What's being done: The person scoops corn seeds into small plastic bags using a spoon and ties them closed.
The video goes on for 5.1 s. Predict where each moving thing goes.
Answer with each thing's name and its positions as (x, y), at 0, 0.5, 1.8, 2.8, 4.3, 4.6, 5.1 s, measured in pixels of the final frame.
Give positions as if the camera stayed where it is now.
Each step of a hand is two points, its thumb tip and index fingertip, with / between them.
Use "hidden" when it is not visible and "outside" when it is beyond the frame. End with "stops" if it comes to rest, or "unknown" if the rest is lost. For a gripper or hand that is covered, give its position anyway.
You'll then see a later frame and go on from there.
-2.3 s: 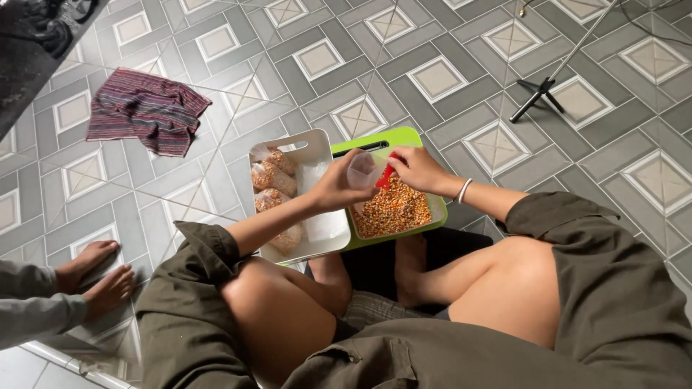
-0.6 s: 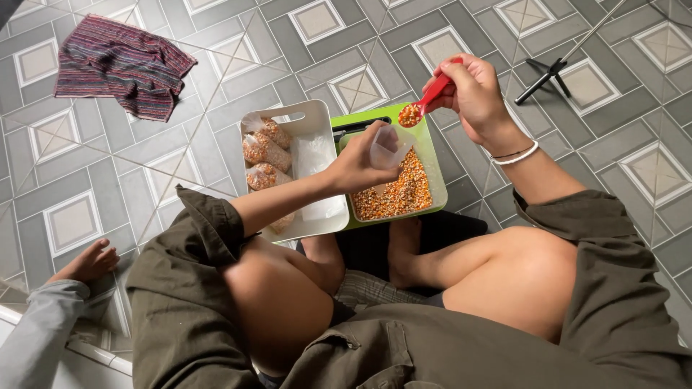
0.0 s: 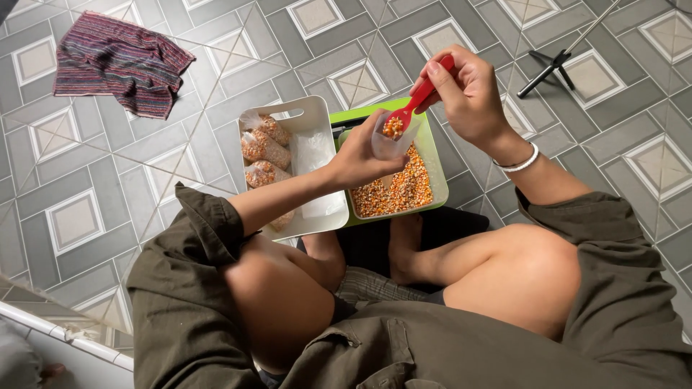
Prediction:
red plastic spoon: (421, 94) (407, 109) hidden (431, 78) (388, 132) (385, 140) (382, 146)
small clear plastic bag: (394, 137) (392, 138) (384, 148) (382, 142) (380, 147) stops
left hand: (405, 163)/(404, 122) (403, 165)/(404, 126) (394, 175)/(397, 147) (387, 168)/(389, 140) (388, 172)/(394, 136) (391, 173)/(393, 140) (398, 172)/(392, 130)
right hand: (431, 70)/(425, 77) (411, 95)/(407, 99) (401, 125)/(400, 133) (448, 52)/(439, 61) (389, 136)/(381, 135) (387, 142)/(379, 143) (387, 143)/(380, 147)

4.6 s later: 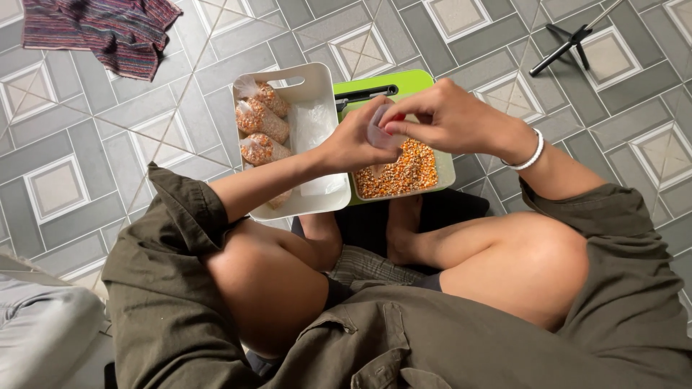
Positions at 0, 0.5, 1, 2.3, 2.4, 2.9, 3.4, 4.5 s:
red plastic spoon: (393, 122) (388, 128) (410, 141) (413, 146) (411, 145) (409, 152) (401, 129) (412, 97)
small clear plastic bag: (384, 131) (380, 130) (406, 140) (409, 146) (407, 145) (405, 152) (398, 134) (388, 129)
left hand: (397, 157)/(400, 122) (404, 156)/(399, 111) (444, 307)/(485, 270) outside/(460, 383) outside/(481, 375) outside/(591, 304) (416, 83)/(417, 103) (382, 101)/(387, 100)
right hand: (394, 125)/(386, 125) (394, 125)/(387, 129) (411, 134)/(416, 138) (410, 134)/(415, 144) (411, 135)/(416, 145) (410, 140)/(413, 148) (409, 127)/(411, 123) (416, 88)/(416, 85)

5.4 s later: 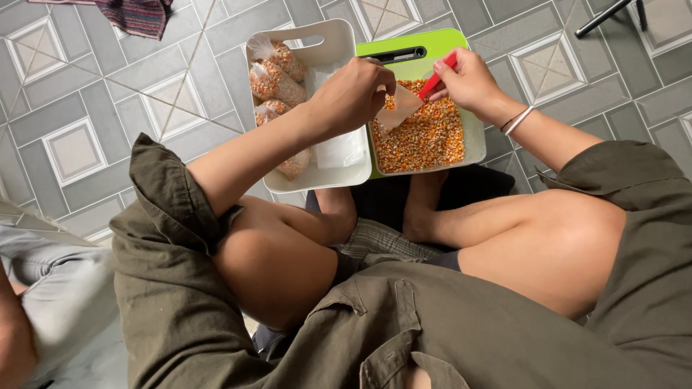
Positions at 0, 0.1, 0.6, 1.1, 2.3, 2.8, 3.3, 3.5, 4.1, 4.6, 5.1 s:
red plastic spoon: (431, 83) (436, 77) (446, 49) (435, 47) (450, 58) (424, 60) (445, 53) (432, 87) (433, 78) (442, 51) (429, 60)
left hand: (376, 93)/(388, 93) (376, 93)/(391, 94) (379, 91)/(387, 85) (374, 84)/(384, 77) (384, 109)/(394, 80) (387, 111)/(396, 86) (383, 98)/(387, 80) (381, 111)/(389, 74) (379, 99)/(389, 90) (384, 101)/(391, 84) (385, 102)/(394, 84)
right hand: (436, 62)/(439, 71) (443, 56)/(446, 62) (460, 24)/(459, 30) (437, 34)/(439, 38) (457, 35)/(457, 43) (425, 44)/(427, 47) (446, 35)/(446, 40) (431, 80)/(429, 86) (437, 61)/(437, 69) (452, 27)/(449, 34) (431, 39)/(435, 45)

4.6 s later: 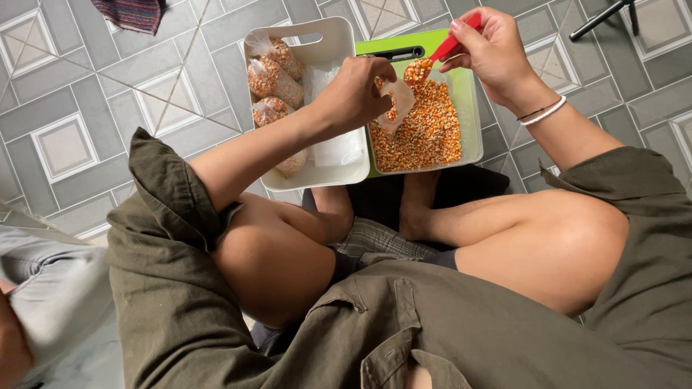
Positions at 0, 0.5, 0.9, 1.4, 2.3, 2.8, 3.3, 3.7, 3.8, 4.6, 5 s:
red plastic spoon: (443, 50) (431, 58) (410, 90) (403, 92) (414, 79) (419, 89) (435, 75) (447, 47) (442, 49) (410, 91) (390, 101)
left hand: (385, 99)/(393, 82) (386, 100)/(395, 82) (388, 99)/(396, 80) (390, 101)/(395, 84) (394, 98)/(393, 82) (380, 98)/(391, 79) (380, 101)/(393, 78) (386, 102)/(397, 83) (386, 102)/(398, 84) (386, 105)/(396, 86) (374, 111)/(385, 88)
right hand: (454, 25)/(450, 32) (433, 37)/(437, 44) (408, 90)/(406, 90) (402, 94)/(399, 93) (414, 74)/(414, 75) (421, 85)/(419, 90) (440, 58)/(437, 66) (460, 20)/(455, 29) (452, 23)/(449, 32) (408, 89)/(403, 90) (391, 100)/(387, 103)

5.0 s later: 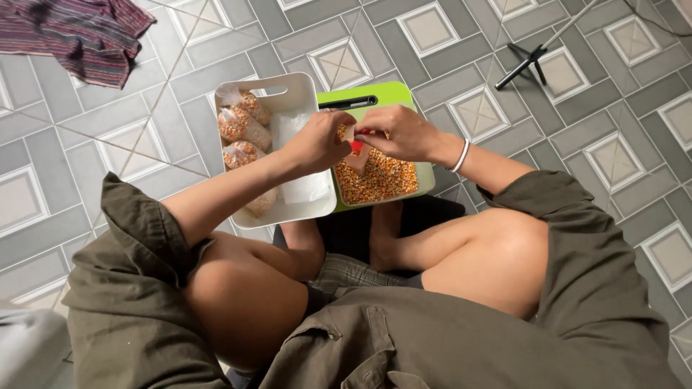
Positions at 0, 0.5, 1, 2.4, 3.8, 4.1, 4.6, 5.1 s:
red plastic spoon: (359, 138) (367, 134) (389, 114) (389, 131) (370, 136) (404, 91) (391, 138) (409, 105)
left hand: (345, 147)/(354, 127) (348, 153)/(355, 132) (345, 153)/(353, 133) (342, 148)/(357, 137) (361, 143)/(365, 135) (352, 141)/(360, 123) stops
right hand: (360, 137)/(356, 141) (363, 124)/(360, 131) (387, 100)/(386, 104) (390, 115)/(388, 122) (372, 133)/(364, 132) (402, 76)/(400, 82) (390, 130)/(390, 138) (407, 91)/(406, 99)

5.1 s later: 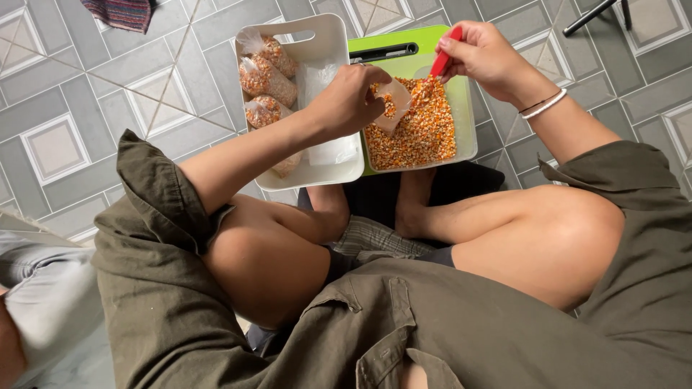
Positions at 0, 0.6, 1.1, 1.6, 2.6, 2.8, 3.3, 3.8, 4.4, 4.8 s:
red plastic spoon: (441, 61) (415, 66) (400, 86) (418, 95) (427, 58) (421, 68) (403, 97) (432, 48) (418, 79) (397, 80)
left hand: (377, 102)/(387, 82) (387, 103)/(392, 93) (384, 103)/(391, 91) (378, 103)/(388, 83) (382, 105)/(390, 87) (385, 109)/(395, 97) (389, 112)/(398, 94) (385, 105)/(392, 83) stops
right hand: (441, 43)/(439, 53) (415, 54)/(413, 58) (404, 81)/(398, 82) (420, 90)/(416, 96) (431, 35)/(429, 44) (425, 44)/(425, 52) (404, 90)/(397, 92) (437, 32)/(437, 36) (417, 71)/(415, 71) (414, 81)/(407, 82)

